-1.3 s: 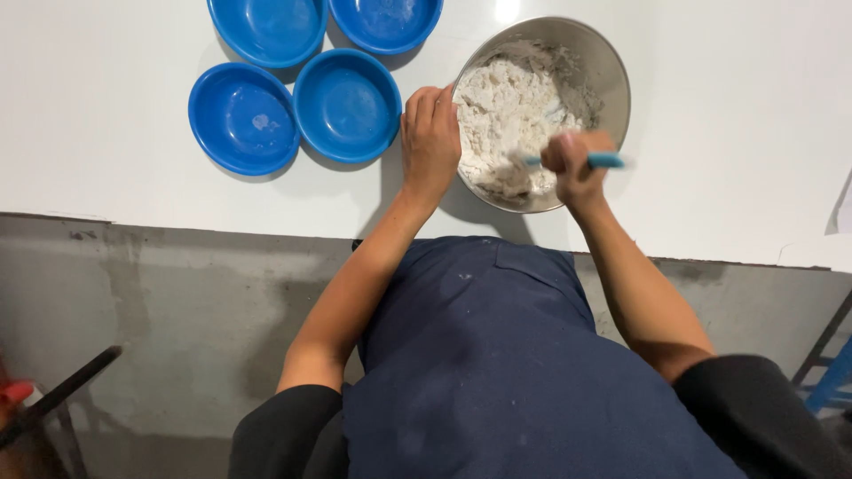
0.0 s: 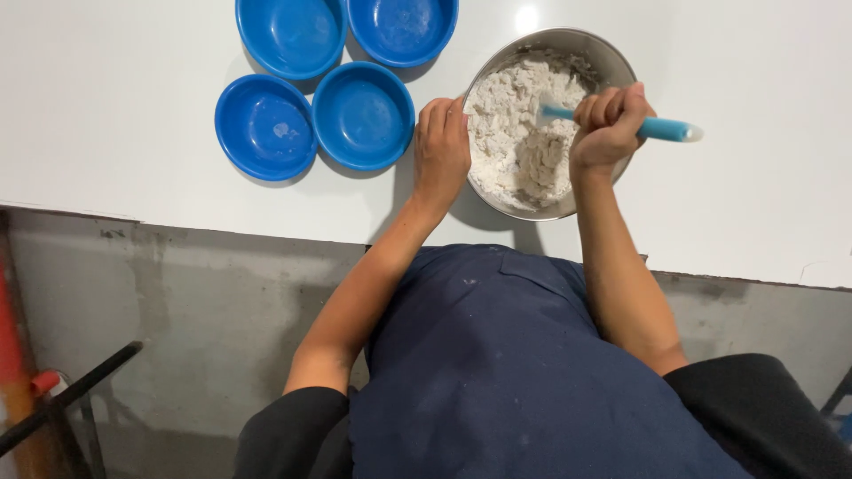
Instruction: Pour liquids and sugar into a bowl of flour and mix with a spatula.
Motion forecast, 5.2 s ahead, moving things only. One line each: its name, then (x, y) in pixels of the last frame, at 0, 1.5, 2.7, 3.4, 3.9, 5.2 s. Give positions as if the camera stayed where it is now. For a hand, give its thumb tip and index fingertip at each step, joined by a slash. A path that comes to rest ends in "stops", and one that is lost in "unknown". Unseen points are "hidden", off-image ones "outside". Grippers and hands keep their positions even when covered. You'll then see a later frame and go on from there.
steel mixing bowl: (549, 124) (554, 130) (568, 150) (562, 143) (568, 150) (569, 159)
blue-handled spatula: (606, 121) (600, 156) (659, 160) (644, 137) (674, 178) (589, 166)
left hand: (466, 120)/(464, 96) (471, 122)/(469, 99) (487, 127)/(486, 107) (482, 134)/(480, 113) (485, 136)/(483, 115) (489, 132)/(490, 115)
right hand: (643, 87)/(621, 125) (634, 113)/(618, 151) (703, 124)/(673, 163) (679, 103)/(648, 141) (722, 154)/(688, 190) (596, 145)/(591, 179)

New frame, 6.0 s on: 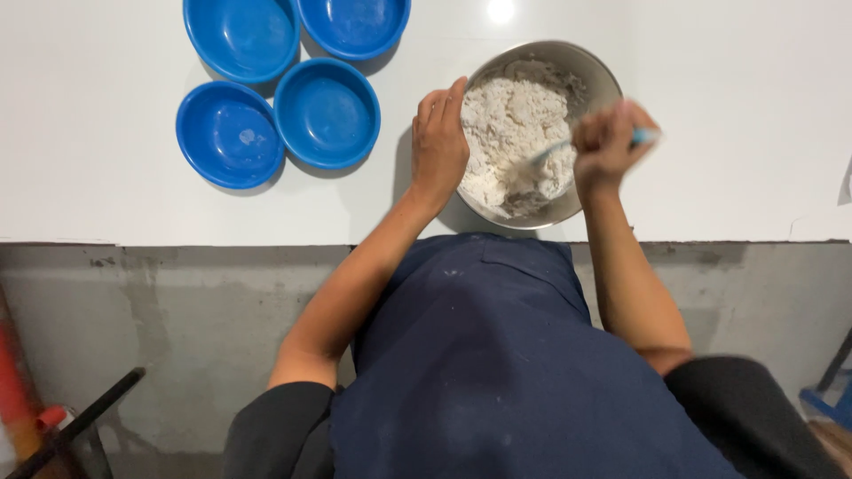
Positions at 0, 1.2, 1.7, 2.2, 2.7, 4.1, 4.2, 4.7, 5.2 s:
steel mixing bowl: (538, 134) (530, 151) (530, 153) (533, 162) (533, 164) (525, 157) (525, 157) (518, 161) (515, 151)
blue-handled spatula: (579, 144) (610, 179) (628, 172) (588, 194) (626, 180) (653, 142) (631, 142) (590, 181) (614, 164)
left hand: (453, 121)/(460, 79) (446, 161)/(440, 121) (449, 168)/(440, 125) (451, 176)/(444, 132) (453, 177)/(440, 151) (454, 177)/(431, 178) (456, 143)/(433, 121) (444, 195)/(437, 196) (437, 131)/(428, 130)
right hand: (625, 101)/(611, 139) (661, 150)/(638, 179) (651, 141)/(640, 178) (636, 159)/(617, 192) (656, 133)/(651, 170) (695, 81)/(680, 125) (656, 73)/(648, 115) (629, 139)/(613, 169) (646, 111)/(632, 149)

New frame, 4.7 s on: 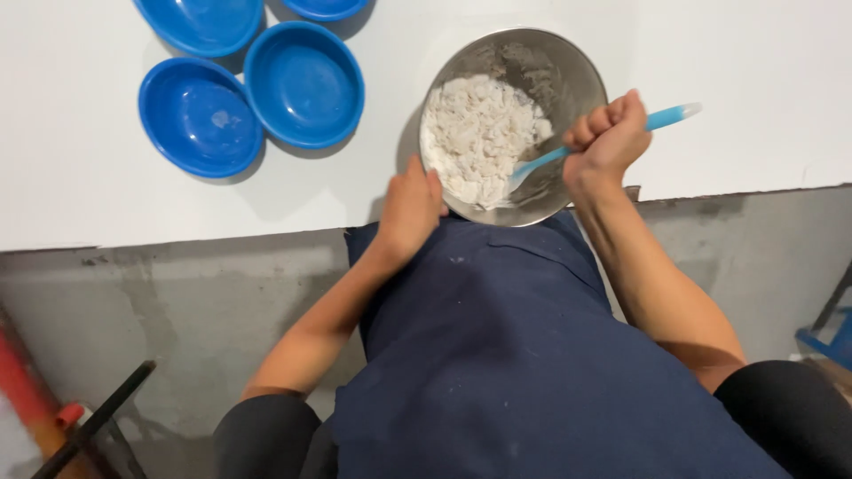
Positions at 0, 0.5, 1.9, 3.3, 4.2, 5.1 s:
blue-handled spatula: (592, 142) (618, 122) (602, 106) (595, 128) (590, 139) (574, 152)
left hand: (436, 171)/(429, 171) (423, 100)/(413, 99) (423, 164)/(421, 164) (419, 124)/(417, 126) (418, 131)/(415, 138) (412, 142)/(408, 150)
right hand: (633, 92)/(617, 127) (654, 59)/(638, 104) (653, 47)/(633, 95) (611, 63)/(605, 108) (616, 80)/(608, 120) (614, 98)/(600, 135)

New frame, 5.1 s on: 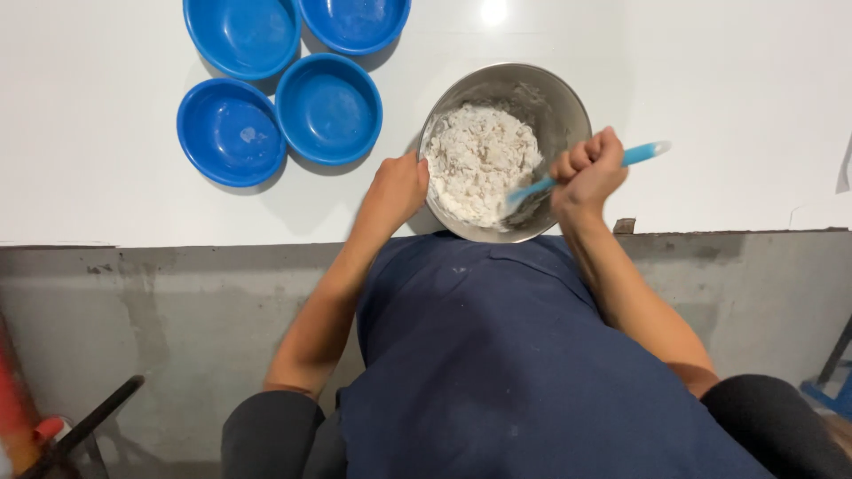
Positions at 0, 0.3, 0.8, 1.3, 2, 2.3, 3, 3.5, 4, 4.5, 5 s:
steel mixing bowl: (506, 153) (511, 149) (515, 148) (515, 147) (512, 142) (511, 144) (518, 143) (519, 142) (518, 139) (515, 145) (514, 147)
blue-handled spatula: (576, 176) (577, 146) (602, 161) (611, 164) (545, 166) (539, 177) (573, 182) (622, 179) (581, 170) (595, 164) (569, 168)
left hand: (426, 158)/(421, 167) (434, 175)/(431, 194) (438, 173)/(431, 167) (435, 167)/(428, 153) (431, 167)/(423, 143) (429, 171)/(424, 155) (437, 167)/(430, 145) (437, 165)/(426, 143) (437, 163)/(425, 141) (435, 161)/(424, 137) (435, 163)/(424, 145)
right hand: (613, 128)/(600, 160) (616, 93)/(602, 134) (591, 153)/(599, 142) (631, 179)/(630, 164) (550, 175)/(546, 163) (547, 189)/(538, 172) (570, 185)/(571, 182) (621, 186)/(621, 192) (577, 180)/(574, 170) (603, 188)/(578, 159) (587, 187)/(556, 155)

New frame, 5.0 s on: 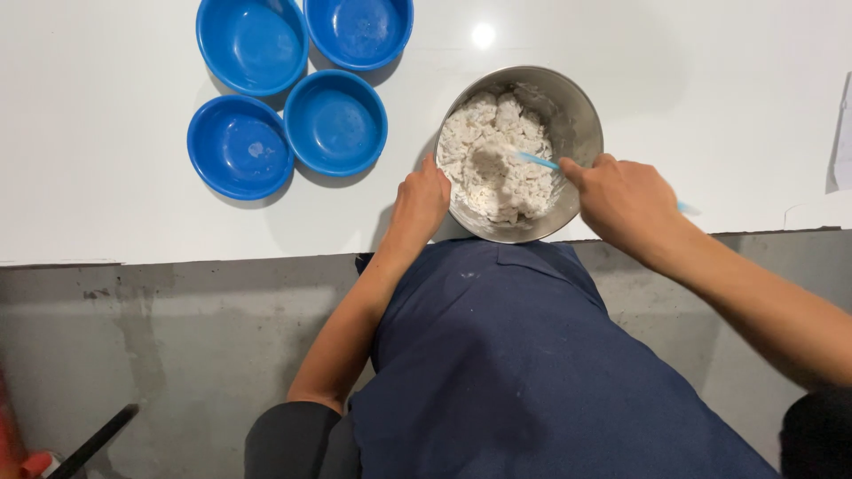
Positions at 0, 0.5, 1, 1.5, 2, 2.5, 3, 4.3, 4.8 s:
steel mixing bowl: (519, 154) (525, 157) (525, 158) (523, 153) (534, 156) (537, 150) (517, 156) (532, 154) (532, 154)
blue-handled spatula: (575, 172) (572, 149) (591, 191) (611, 177) (620, 194) (624, 181) (594, 186) (588, 169) (618, 185)
left hand: (443, 172)/(432, 156) (449, 171)/(437, 152) (453, 174)/(428, 130) (468, 221)/(466, 207) (494, 212)/(479, 195) (495, 210)/(480, 194) (460, 226)/(457, 211) (492, 186)/(484, 109) (436, 190)/(411, 153)
right hand: (594, 189)/(562, 159) (586, 166)/(578, 166) (607, 211)/(589, 190) (630, 188)/(609, 174) (639, 204)/(613, 183) (639, 191)/(618, 177) (609, 196)/(591, 184) (568, 179)/(565, 137) (621, 202)/(619, 176)

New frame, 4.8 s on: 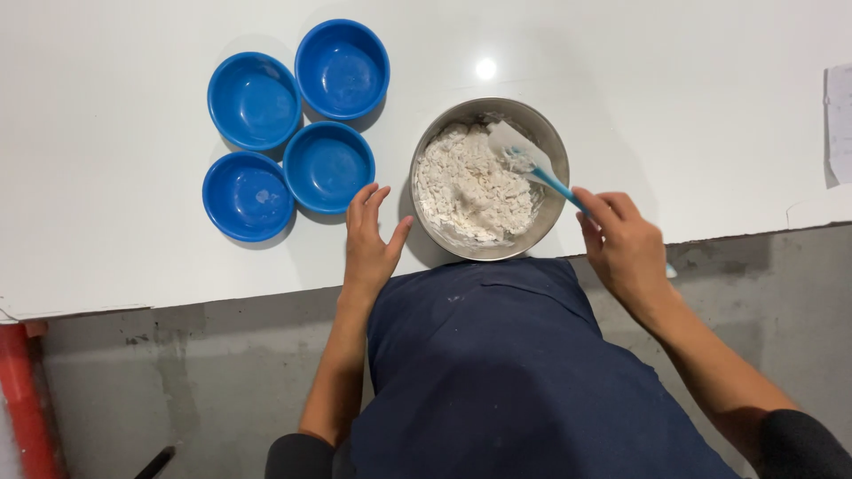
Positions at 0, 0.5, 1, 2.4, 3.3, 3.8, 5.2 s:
blue-handled spatula: (575, 200) (572, 224) (561, 224) (555, 231) (552, 222) (550, 222) (573, 234)
left hand: (411, 219)/(386, 188) (426, 215)/(411, 180) (425, 212)/(407, 188) (421, 240)/(425, 232) (523, 219)/(517, 170) (530, 216)/(529, 172) (516, 259)/(521, 206)
right hand: (580, 215)/(574, 191) (589, 242)/(568, 220) (577, 245)/(565, 216) (566, 248)/(554, 223) (561, 243)/(554, 212) (558, 242)/(553, 213) (577, 243)/(563, 225)

